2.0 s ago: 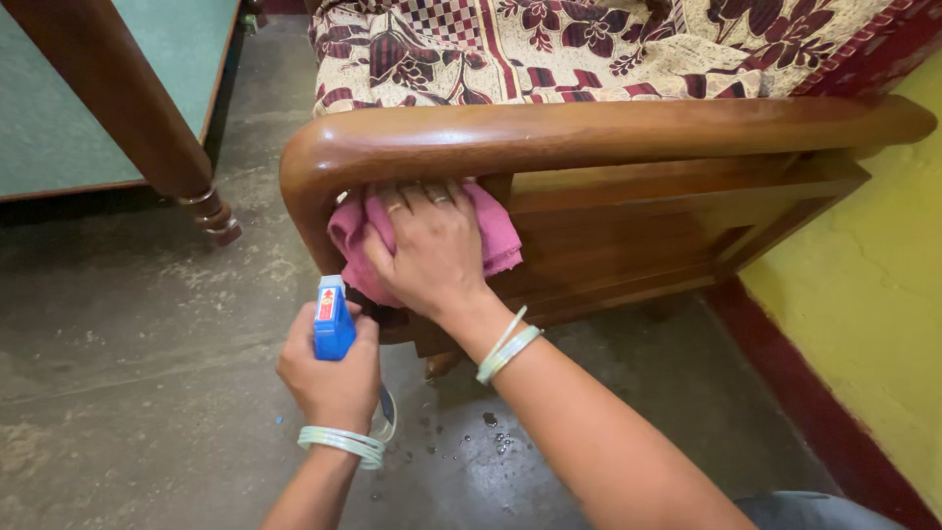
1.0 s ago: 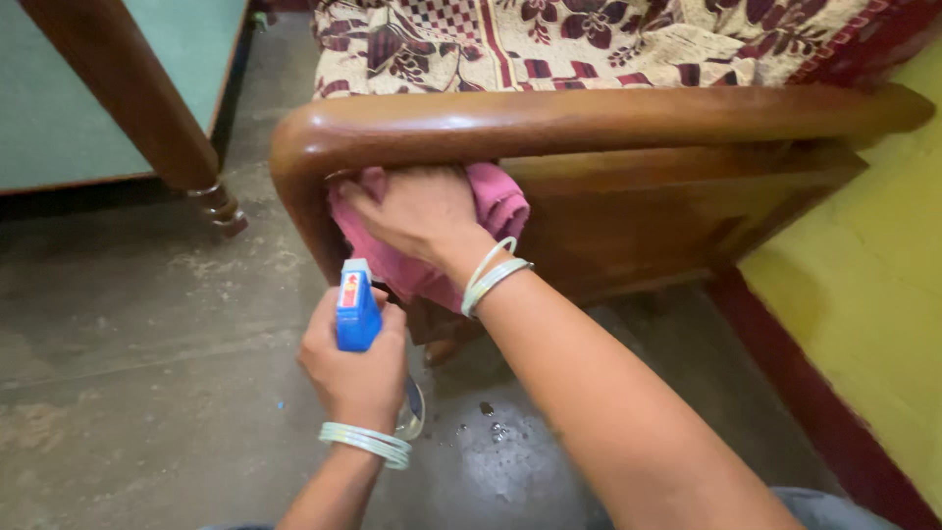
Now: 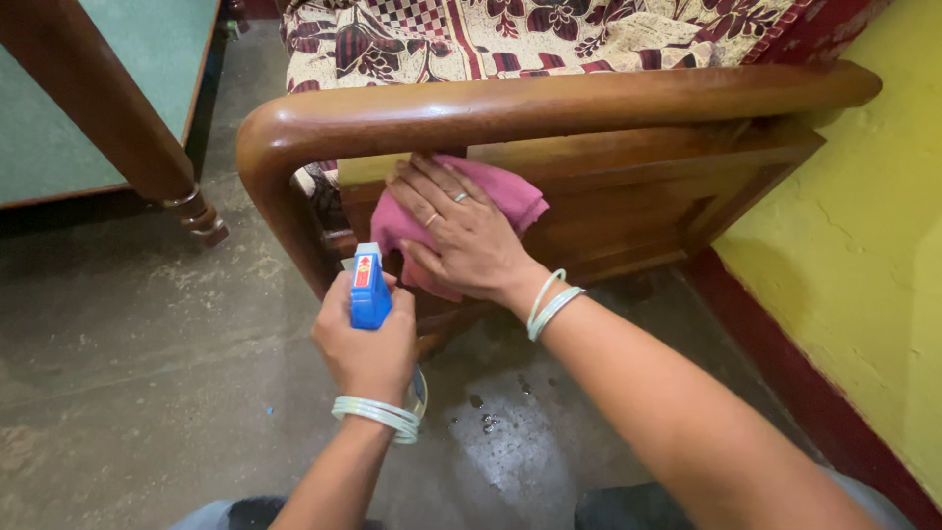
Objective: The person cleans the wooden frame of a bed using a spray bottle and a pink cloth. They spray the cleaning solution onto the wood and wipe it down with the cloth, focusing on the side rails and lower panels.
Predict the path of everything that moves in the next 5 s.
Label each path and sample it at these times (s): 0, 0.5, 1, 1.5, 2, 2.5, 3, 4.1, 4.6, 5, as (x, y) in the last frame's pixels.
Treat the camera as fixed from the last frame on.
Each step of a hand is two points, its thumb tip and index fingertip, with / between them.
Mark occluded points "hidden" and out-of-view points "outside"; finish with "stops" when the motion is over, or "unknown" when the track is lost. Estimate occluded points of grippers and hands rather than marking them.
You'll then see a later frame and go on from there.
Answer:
spray bottle with blue head: (369, 299) (369, 307) (367, 312) (401, 304) (389, 295) (382, 288) (387, 282) (433, 280) (446, 271) (451, 270)
pink cloth: (453, 216) (490, 216) (505, 213) (502, 212) (527, 200) (515, 212) (515, 206) (566, 199) (539, 206) (565, 200)
left hand: (397, 290)/(388, 286) (397, 296)/(386, 295) (393, 299)/(385, 297) (427, 290)/(418, 290) (419, 283)/(408, 283) (414, 277)/(402, 277) (416, 273)/(405, 272) (461, 273)/(448, 270) (474, 265)/(463, 263) (480, 264)/(467, 266)
right hand: (406, 246)/(392, 177) (451, 232)/(428, 190) (487, 175)/(488, 160) (459, 179)/(471, 159) (492, 175)/(504, 144) (472, 171)/(481, 179) (476, 184)/(481, 159) (530, 161)/(532, 158) (505, 179)/(505, 170) (531, 172)/(534, 146)

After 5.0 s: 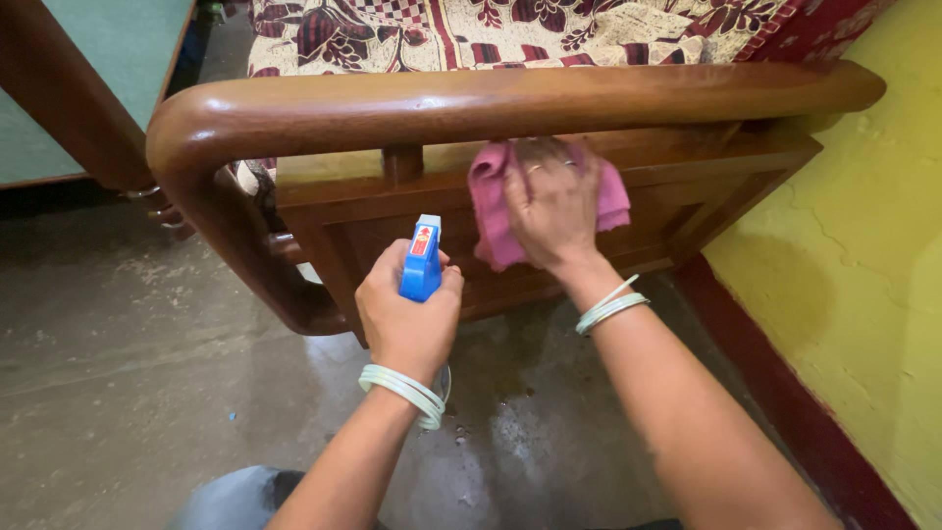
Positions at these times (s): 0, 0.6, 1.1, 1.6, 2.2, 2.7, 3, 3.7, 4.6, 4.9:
spray bottle with blue head: (421, 272) (423, 269) (437, 257) (473, 244) (472, 245) (473, 247) (461, 250) (484, 264) (502, 260) (502, 262)
pink cloth: (545, 200) (606, 196) (538, 200) (637, 188) (587, 197) (603, 193) (646, 188) (564, 194) (641, 185) (576, 188)
left hand: (452, 267)/(439, 268) (452, 264)/(438, 265) (465, 254)/(449, 251) (498, 245)/(486, 244) (500, 244)/(487, 243) (502, 245)/(489, 245) (489, 249)/(478, 250) (512, 263)/(497, 260) (528, 263)/(514, 263) (529, 265)/(516, 262)
right hand: (509, 171)/(513, 144) (583, 157)/(589, 142) (498, 177)/(504, 147) (607, 152)/(610, 133) (549, 174)/(560, 144) (572, 169)/(574, 145) (624, 152)/(619, 137) (535, 177)/(530, 149) (619, 148)/(612, 133) (544, 174)/(549, 143)

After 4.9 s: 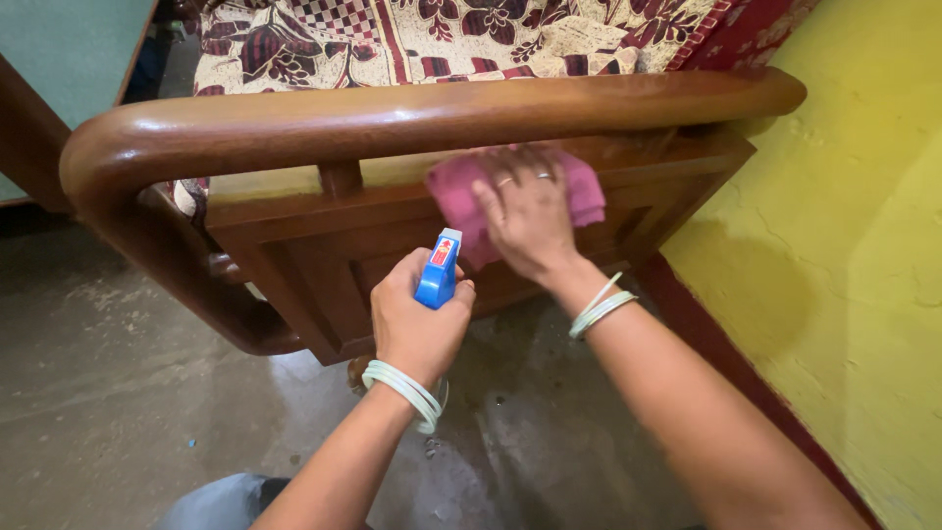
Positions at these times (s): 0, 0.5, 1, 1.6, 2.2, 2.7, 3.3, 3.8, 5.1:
spray bottle with blue head: (437, 280) (457, 281) (438, 286) (442, 289) (441, 291) (430, 297) (445, 293) (451, 294) (438, 296)
pink cloth: (514, 200) (524, 207) (589, 195) (511, 206) (585, 196) (594, 202) (508, 203) (571, 203) (500, 214)
left hand: (464, 281)/(451, 279) (485, 282)/(472, 278) (468, 284)/(454, 282) (471, 287)/(455, 285) (471, 289)/(457, 288) (460, 293)/(447, 291) (474, 292)/(458, 289) (479, 292)/(466, 290) (466, 294)/(452, 291)
right hand: (480, 188)/(485, 157) (486, 199)/(490, 153) (563, 164)/(574, 144) (472, 181)/(485, 152) (552, 151)/(556, 160) (575, 146)/(587, 143) (470, 177)/(491, 155) (542, 162)/(546, 156) (463, 189)/(469, 166)

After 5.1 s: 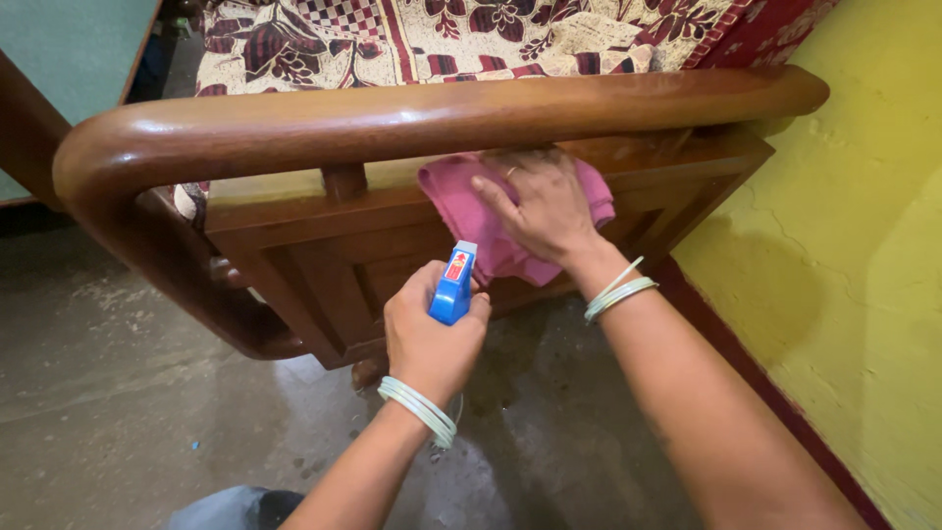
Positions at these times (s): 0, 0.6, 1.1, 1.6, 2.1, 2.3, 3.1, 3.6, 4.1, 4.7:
spray bottle with blue head: (452, 294) (443, 295) (431, 292) (431, 295) (445, 293) (444, 294) (430, 298) (419, 302) (414, 304) (407, 309)
pink cloth: (515, 212) (614, 197) (603, 202) (522, 210) (564, 203) (598, 199) (535, 209) (486, 209) (527, 203) (584, 194)
left hand: (481, 293)/(466, 290) (470, 294)/(456, 291) (458, 290)/(444, 290) (461, 293)/(445, 289) (474, 292)/(460, 290) (471, 293)/(457, 291) (457, 297)/(443, 296) (448, 299)/(434, 296) (441, 301)/(428, 298) (433, 305)/(422, 304)
right hand: (479, 185)/(484, 162) (593, 148)/(598, 154) (596, 146)/(598, 148) (500, 165)/(513, 150) (536, 158)/(534, 155) (576, 154)/(573, 152) (509, 154)/(520, 168) (431, 175)/(452, 164) (485, 210)/(502, 157) (563, 177)/(583, 145)

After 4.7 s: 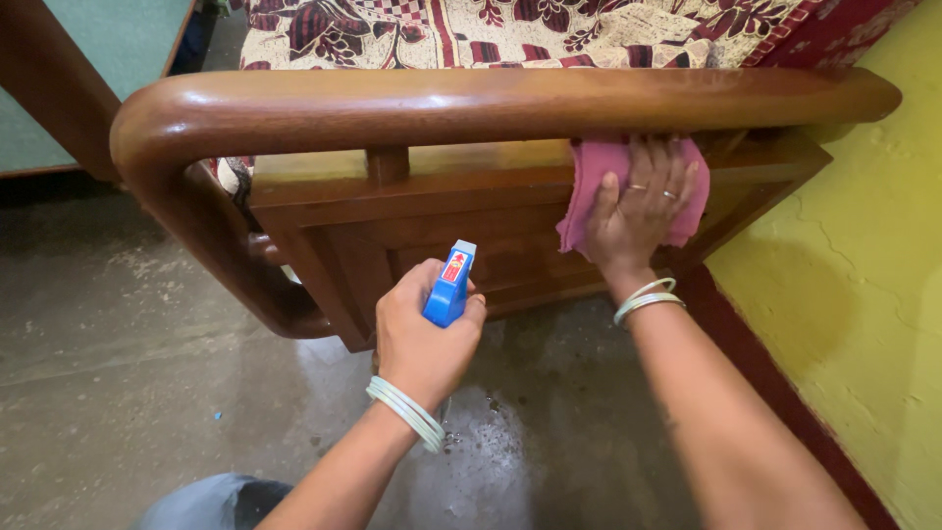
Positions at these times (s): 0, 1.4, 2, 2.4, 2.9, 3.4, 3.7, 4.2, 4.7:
spray bottle with blue head: (447, 296) (554, 257) (589, 234) (705, 206) (717, 190) (709, 186) (703, 179) (715, 170) (725, 169)
pink cloth: (631, 191) (665, 186) (696, 194) (675, 193) (625, 191) (624, 191) (634, 188) (629, 198) (704, 193)
left hand: (474, 294)/(463, 292) (584, 262)/(569, 258) (623, 236)/(605, 237) (728, 214)/(699, 207) (737, 201)/(722, 194) (736, 202)/(707, 195) (722, 192)/(684, 140) (733, 192)/(719, 180) (762, 169)/(733, 168)
right hand: (610, 173)/(634, 140) (637, 171)/(659, 134) (696, 179)/(701, 148) (646, 223)/(646, 201) (622, 204)/(629, 154) (616, 198)/(618, 151) (638, 187)/(625, 145) (672, 192)/(639, 172) (679, 189)/(677, 167)

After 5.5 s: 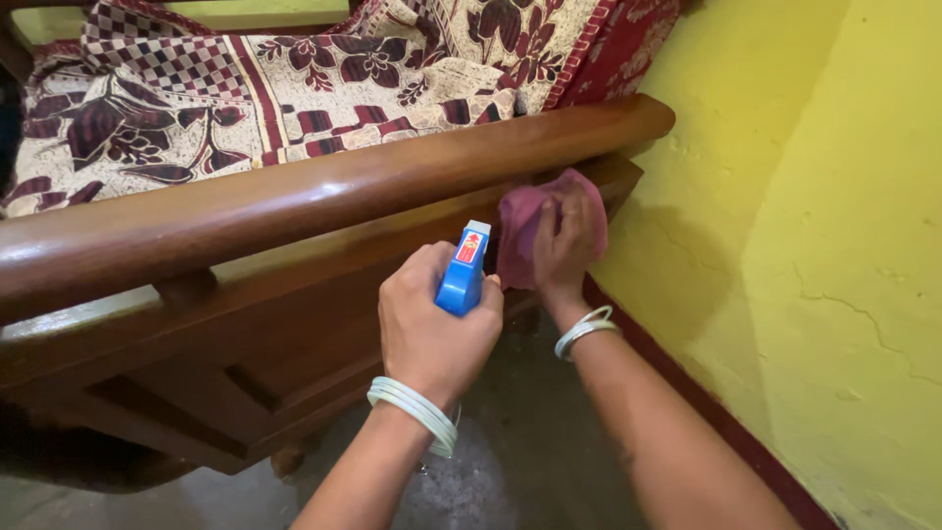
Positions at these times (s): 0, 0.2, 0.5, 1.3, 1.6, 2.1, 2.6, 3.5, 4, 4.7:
spray bottle with blue head: (461, 281) (455, 283) (461, 280) (483, 290) (477, 288) (469, 288) (456, 284) stops
pink cloth: (551, 228) (562, 223) (582, 221) (601, 208) (580, 219) (597, 210) (600, 202) (601, 201) (577, 210) (599, 202)
left hand: (490, 275)/(462, 279) (484, 275)/(456, 282) (491, 269)/(466, 273) (510, 276)/(490, 276) (505, 273)/(482, 275) (496, 272)/(473, 274) (480, 270)/(458, 272) stops
right hand: (550, 201)/(559, 186) (561, 194)/(562, 194) (578, 183)/(578, 177) (578, 167)/(586, 164) (566, 192)/(566, 182) (567, 176)/(576, 177) (584, 158)/(588, 159) (601, 159)/(601, 152) (568, 180)/(569, 179) (598, 156)/(602, 148)

